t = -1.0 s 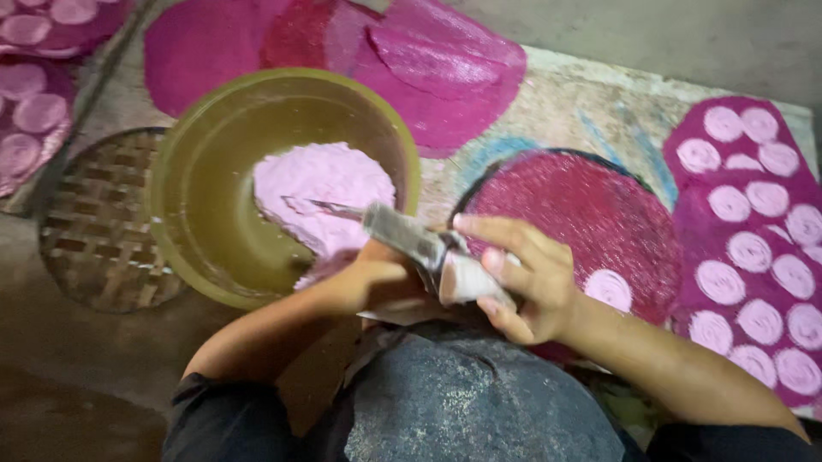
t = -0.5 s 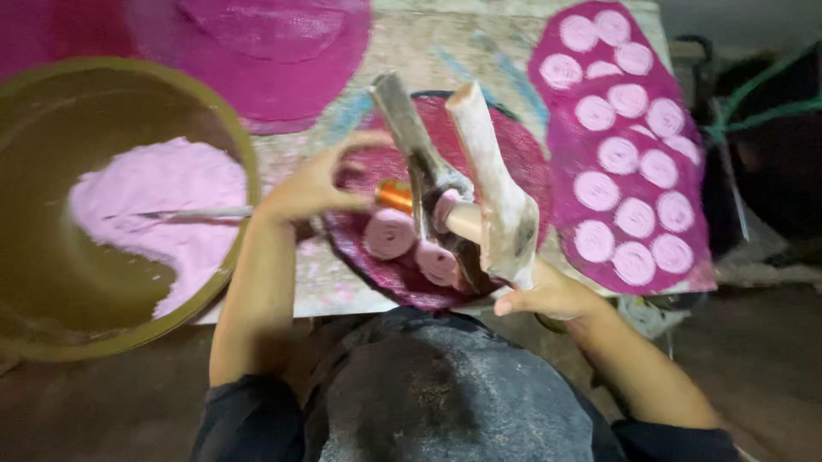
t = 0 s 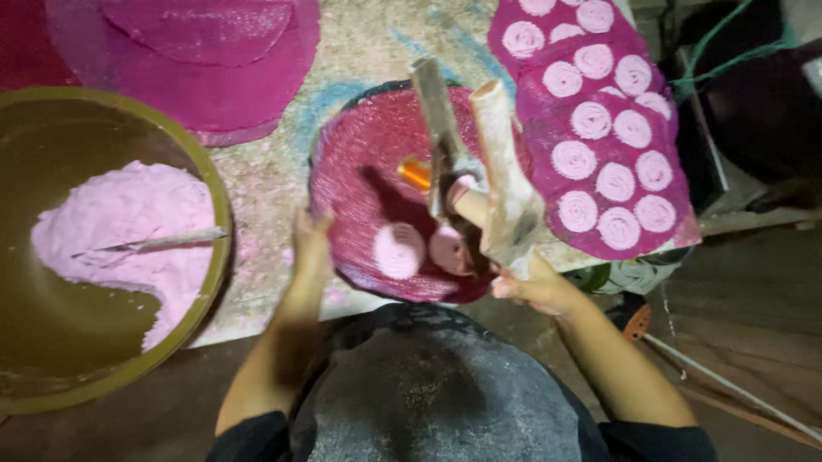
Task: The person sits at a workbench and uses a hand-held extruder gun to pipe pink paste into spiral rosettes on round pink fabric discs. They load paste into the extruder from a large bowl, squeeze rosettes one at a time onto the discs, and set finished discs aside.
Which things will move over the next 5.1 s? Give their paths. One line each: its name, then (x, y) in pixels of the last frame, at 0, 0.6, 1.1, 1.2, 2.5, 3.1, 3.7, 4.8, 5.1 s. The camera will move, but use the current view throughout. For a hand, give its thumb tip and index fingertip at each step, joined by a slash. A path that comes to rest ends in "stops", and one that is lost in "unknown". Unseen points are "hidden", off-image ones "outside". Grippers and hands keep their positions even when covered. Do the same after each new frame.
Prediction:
wooden hand extruder with orange nozzle: (478, 208) (409, 234) (396, 211) (398, 213) (387, 181) (394, 177) (411, 219) (488, 225) (505, 229)
left hand: (333, 203)/(319, 184) (284, 169)/(320, 122) (278, 149)/(288, 139) (282, 148)/(295, 143) (256, 107)/(278, 106) (266, 101)/(289, 103) (279, 147)/(332, 131) (377, 251)/(376, 237) (361, 263)/(374, 251)
right hand: (500, 291)/(489, 237) (483, 239)/(443, 266) (453, 223)/(452, 264) (454, 224)/(455, 268) (444, 201)/(458, 243) (447, 195)/(463, 237) (476, 234)/(470, 277) (531, 268)/(478, 259) (550, 276)/(496, 256)

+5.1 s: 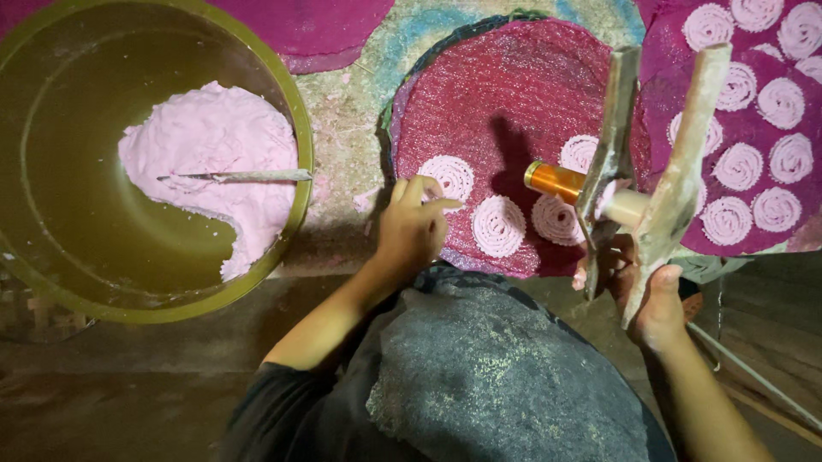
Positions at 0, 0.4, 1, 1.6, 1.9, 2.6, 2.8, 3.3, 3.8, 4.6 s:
wooden hand extruder with orange nozzle: (625, 205) (635, 198) (597, 144) (577, 126) (609, 111) (567, 117) (591, 134) (551, 130) (629, 146) (630, 120)
left hand: (442, 217)/(458, 206) (451, 227)/(469, 213) (489, 15)/(520, 39) outside/(486, 15) outside outside/(479, 5) (471, 16)/(504, 36) (428, 10)/(460, 31) (514, 25)/(572, 24) (562, 145)/(592, 110)
right hand: (681, 272)/(599, 233) (687, 262)/(606, 223) (658, 173)/(637, 223) (634, 156)/(618, 207) (672, 144)/(646, 193) (626, 150)/(611, 203) (656, 161)/(647, 225) (605, 158)/(601, 216) (687, 184)/(661, 225) (669, 164)/(645, 202)

